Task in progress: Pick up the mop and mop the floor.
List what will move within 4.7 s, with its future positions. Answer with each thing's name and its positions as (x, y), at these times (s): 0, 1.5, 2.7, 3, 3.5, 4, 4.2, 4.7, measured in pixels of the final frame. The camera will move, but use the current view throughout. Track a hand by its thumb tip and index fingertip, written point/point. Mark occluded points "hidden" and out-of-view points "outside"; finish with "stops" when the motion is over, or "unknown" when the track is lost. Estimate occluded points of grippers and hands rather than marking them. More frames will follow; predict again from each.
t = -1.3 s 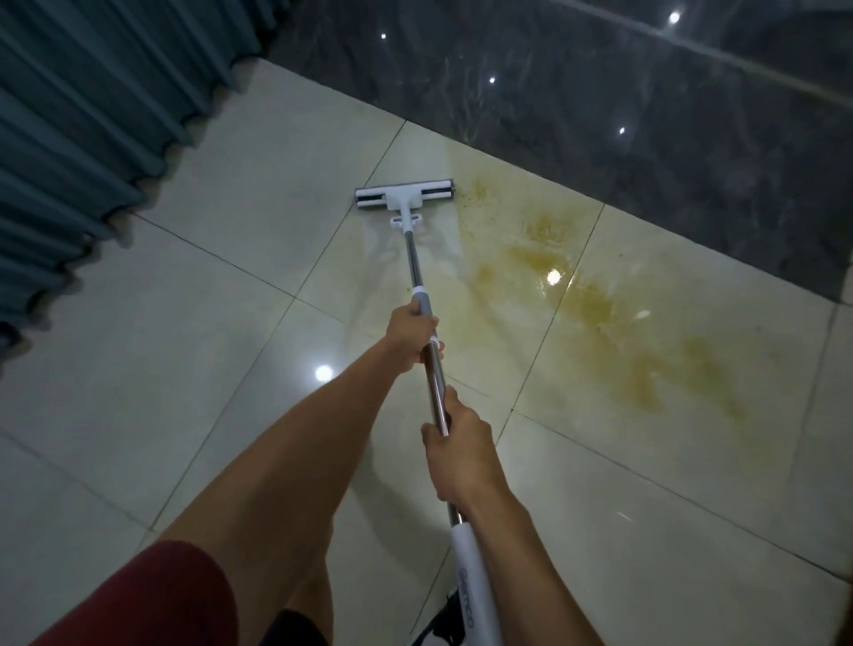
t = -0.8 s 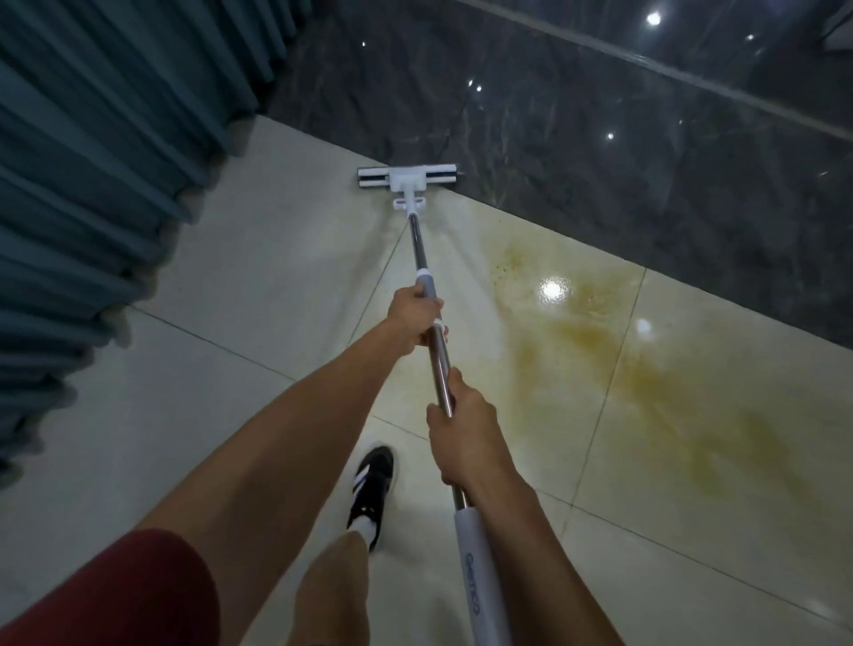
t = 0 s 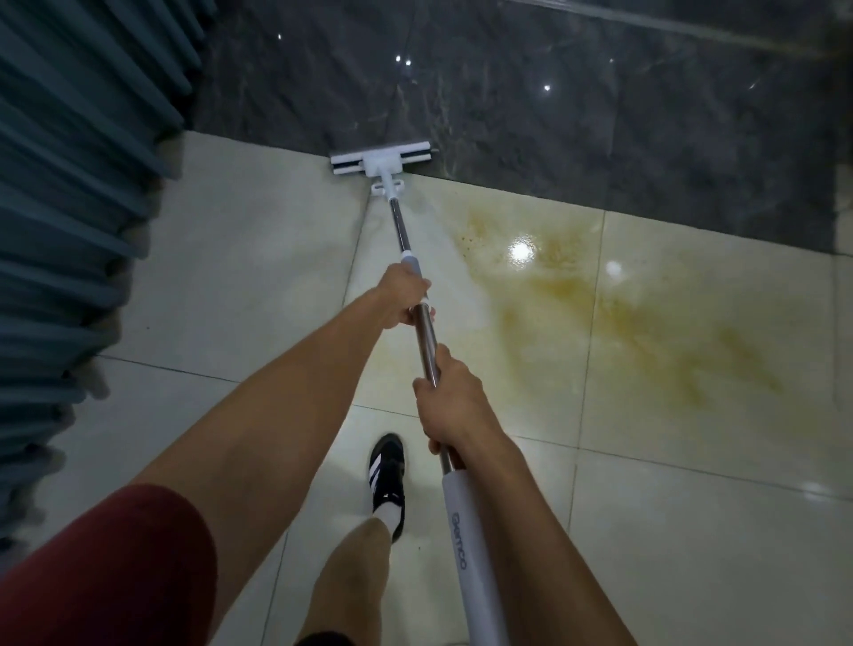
white sponge mop with metal handle: (422, 320) (532, 319) (553, 466) (568, 631) (587, 573) (636, 360) (656, 294) (667, 359)
left hand: (426, 286)/(422, 286) (536, 293)/(526, 289) (558, 435)/(553, 430) (573, 588)/(565, 572) (596, 543)/(585, 523) (643, 346)/(630, 338) (665, 279)/(653, 279) (667, 344)/(669, 340)
right hand: (421, 377)/(435, 349) (533, 374)/(534, 354) (539, 547)/(542, 524) outside outside/(579, 635) (631, 407)/(631, 395) (653, 324)/(649, 321) (659, 411)/(658, 396)

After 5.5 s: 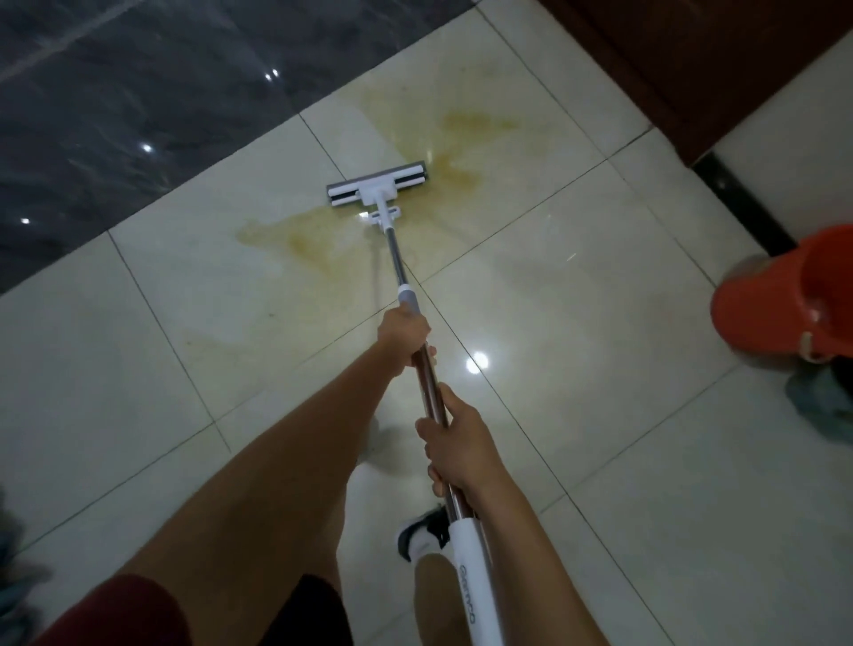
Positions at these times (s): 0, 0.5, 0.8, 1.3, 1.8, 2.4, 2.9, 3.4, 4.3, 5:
white sponge mop with metal handle: (420, 353) (427, 282) (406, 169) (382, 28) (448, 113) (559, 273) (585, 261) (541, 107) (546, 17) (679, 208)
left hand: (423, 322)/(422, 328) (427, 254)/(425, 267) (408, 156)/(404, 165) (380, 10)/(381, 25) (448, 104)/(448, 108) (546, 253)/(551, 260) (571, 245)/(578, 244) (536, 107)/(529, 111) (543, 2)/(539, 17) (662, 203)/(674, 181)
right hand: (425, 421)/(422, 384) (431, 328)/(431, 306) (409, 194)/(412, 178) (386, 44)/(389, 38) (454, 144)/(455, 135) (584, 329)/(578, 298) (605, 310)/(598, 292) (558, 117)/(558, 100) (555, 32)/(559, 22) (707, 251)/(694, 233)

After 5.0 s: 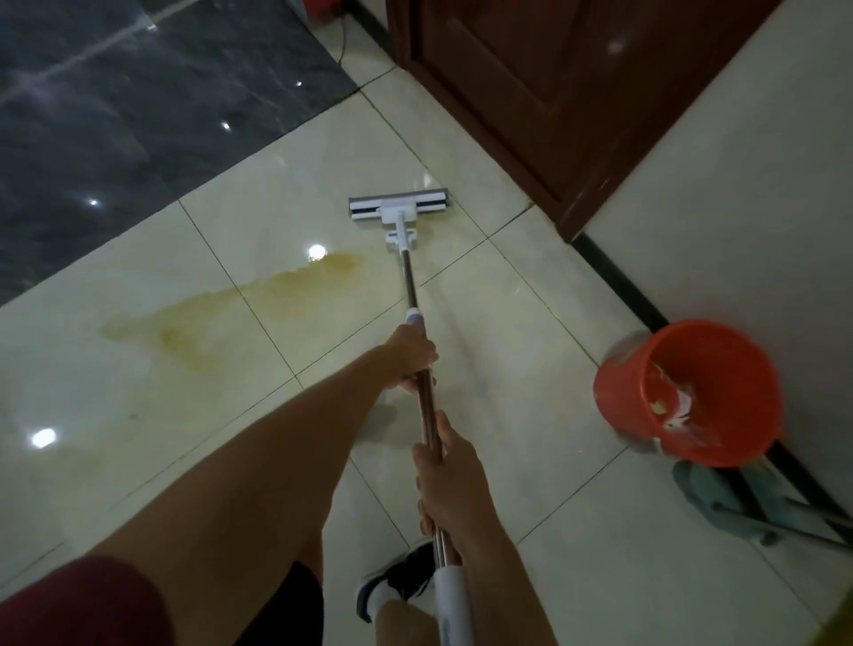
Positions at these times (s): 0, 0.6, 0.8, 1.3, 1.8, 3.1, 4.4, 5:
white sponge mop with metal handle: (422, 373) (404, 239) (389, 165) (400, 183) (421, 367) (429, 342) (463, 342) (292, 442)
left hand: (430, 352)/(427, 336) (411, 231)/(408, 224) (395, 157)/(397, 154) (411, 177)/(412, 174) (431, 345)/(431, 331) (444, 321)/(435, 311) (443, 314)/(433, 331) (291, 414)/(297, 428)
right hand: (418, 442)/(426, 407) (395, 274)/(408, 252) (380, 187)/(392, 176) (389, 210)/(406, 196) (399, 423)/(422, 397) (415, 389)/(417, 367) (542, 387)/(527, 375) (347, 477)/(311, 456)

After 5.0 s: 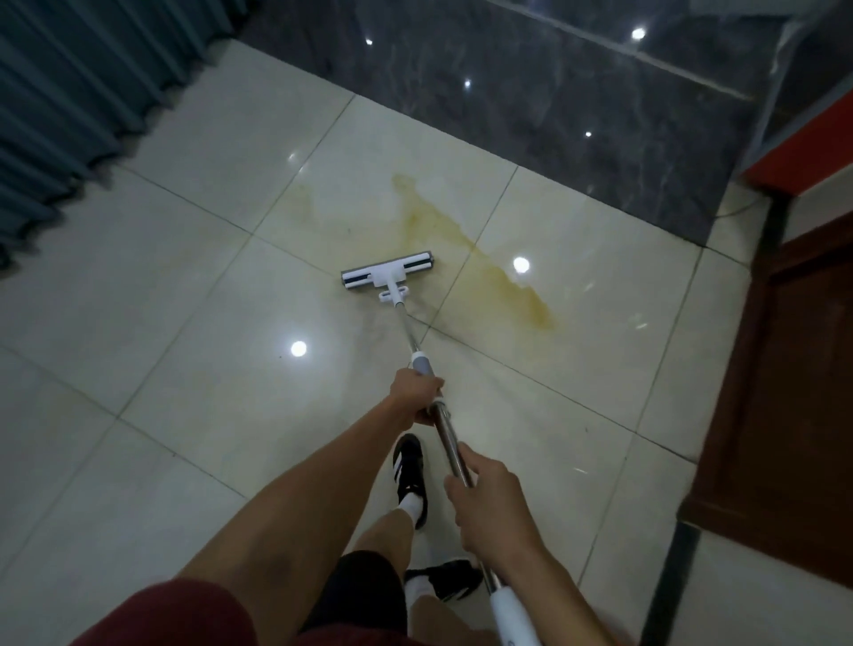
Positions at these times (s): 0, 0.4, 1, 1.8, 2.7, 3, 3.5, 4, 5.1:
white sponge mop with metal handle: (437, 405) (435, 355) (437, 315) (375, 156) (439, 366) (485, 496) (488, 484) (446, 336) outside
left hand: (444, 383)/(434, 390) (440, 334)/(429, 343) (436, 299)/(434, 302) (379, 152)/(377, 160) (446, 350)/(441, 353) (488, 470)/(480, 469) (494, 458)/(485, 455) (459, 323)/(453, 324) (404, 615)/(402, 602)
right hand: (455, 475)/(450, 437) (445, 391)/(444, 367) (446, 337)/(443, 326) (373, 161)/(372, 165) (442, 405)/(443, 386) (493, 566)/(492, 524) (491, 547)/(496, 512) (440, 364)/(447, 347) outside

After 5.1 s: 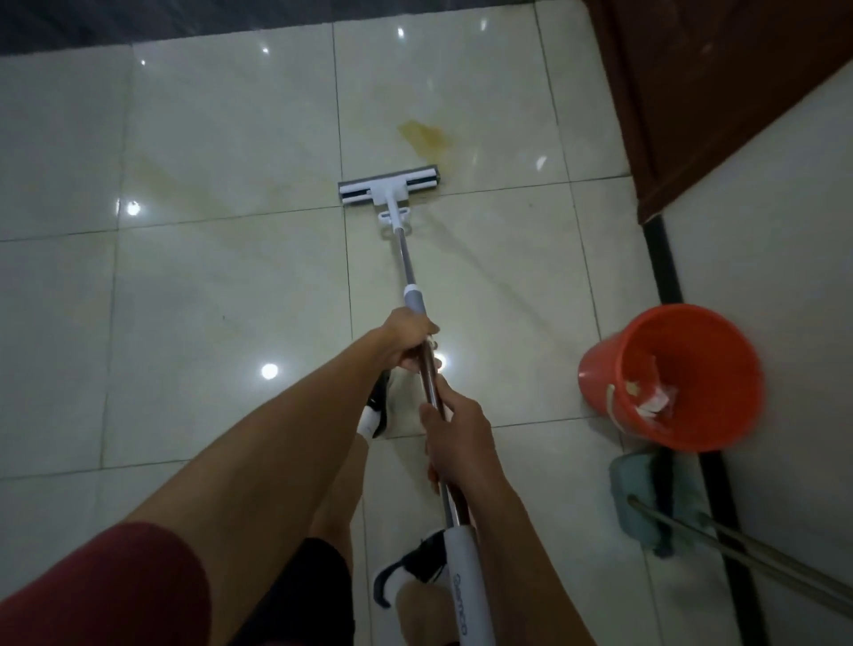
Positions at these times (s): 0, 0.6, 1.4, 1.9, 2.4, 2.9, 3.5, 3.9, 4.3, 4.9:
white sponge mop with metal handle: (425, 352) (428, 319) (376, 99) (340, 232) (273, 417) (145, 407) (223, 331) (378, 239) (486, 144) (575, 161)
left hand: (435, 332)/(429, 331) (441, 305)/(431, 306) (393, 96)/(388, 101) (365, 220)/(357, 228) (311, 390)/(295, 404) (209, 390)/(202, 389) (276, 324)/(283, 317) (412, 234)/(407, 236) (507, 150)/(499, 157) (583, 160)/(563, 177)
right hand: (431, 396)/(420, 374) (426, 366)/(427, 341) (362, 100)/(377, 90) (315, 251)/(329, 243) (225, 474)/(251, 446) (43, 459)/(58, 443) (143, 352)/(146, 357) (337, 244)/(341, 245) (457, 137)/(482, 142) (587, 178)/(580, 158)

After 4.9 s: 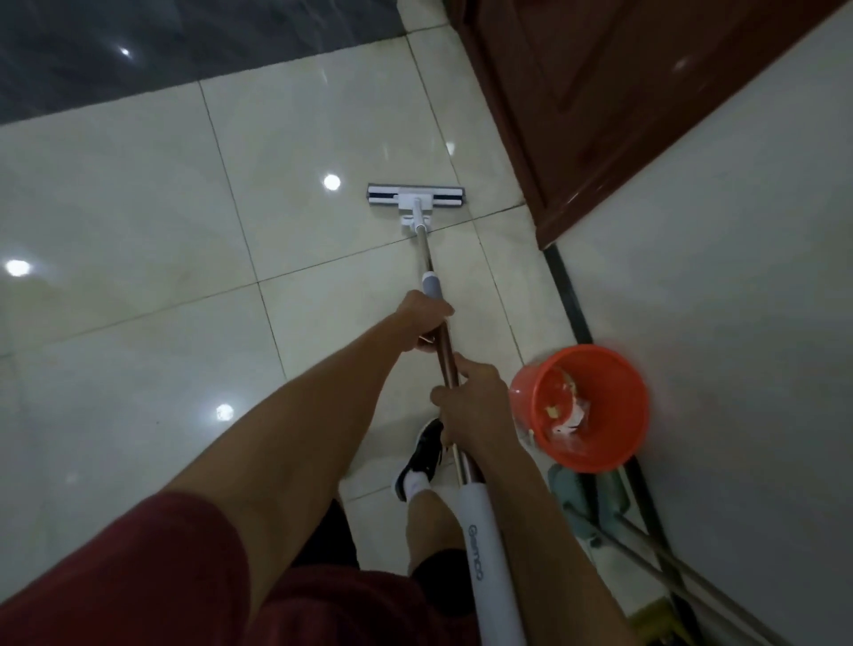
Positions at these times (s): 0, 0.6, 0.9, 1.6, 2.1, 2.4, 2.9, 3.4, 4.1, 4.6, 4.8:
white sponge mop with metal handle: (441, 336) (309, 384) (231, 428) (169, 398) outside outside outside (18, 417) outside (99, 458) (181, 465)
left hand: (453, 313)/(441, 321) (318, 356)/(315, 365) (240, 398)/(242, 408) (177, 373)/(189, 380) (13, 305)/(26, 313) outside outside (33, 393)/(46, 402) (3, 423)/(23, 428) (111, 425)/(119, 435) (191, 432)/(191, 447)
right hand: (443, 393)/(439, 361) (328, 450)/(319, 424) (256, 486)/(239, 480) (168, 433)/(163, 435) outside outside outside (23, 446)/(26, 444) outside (98, 504)/(98, 477) (191, 521)/(191, 495)

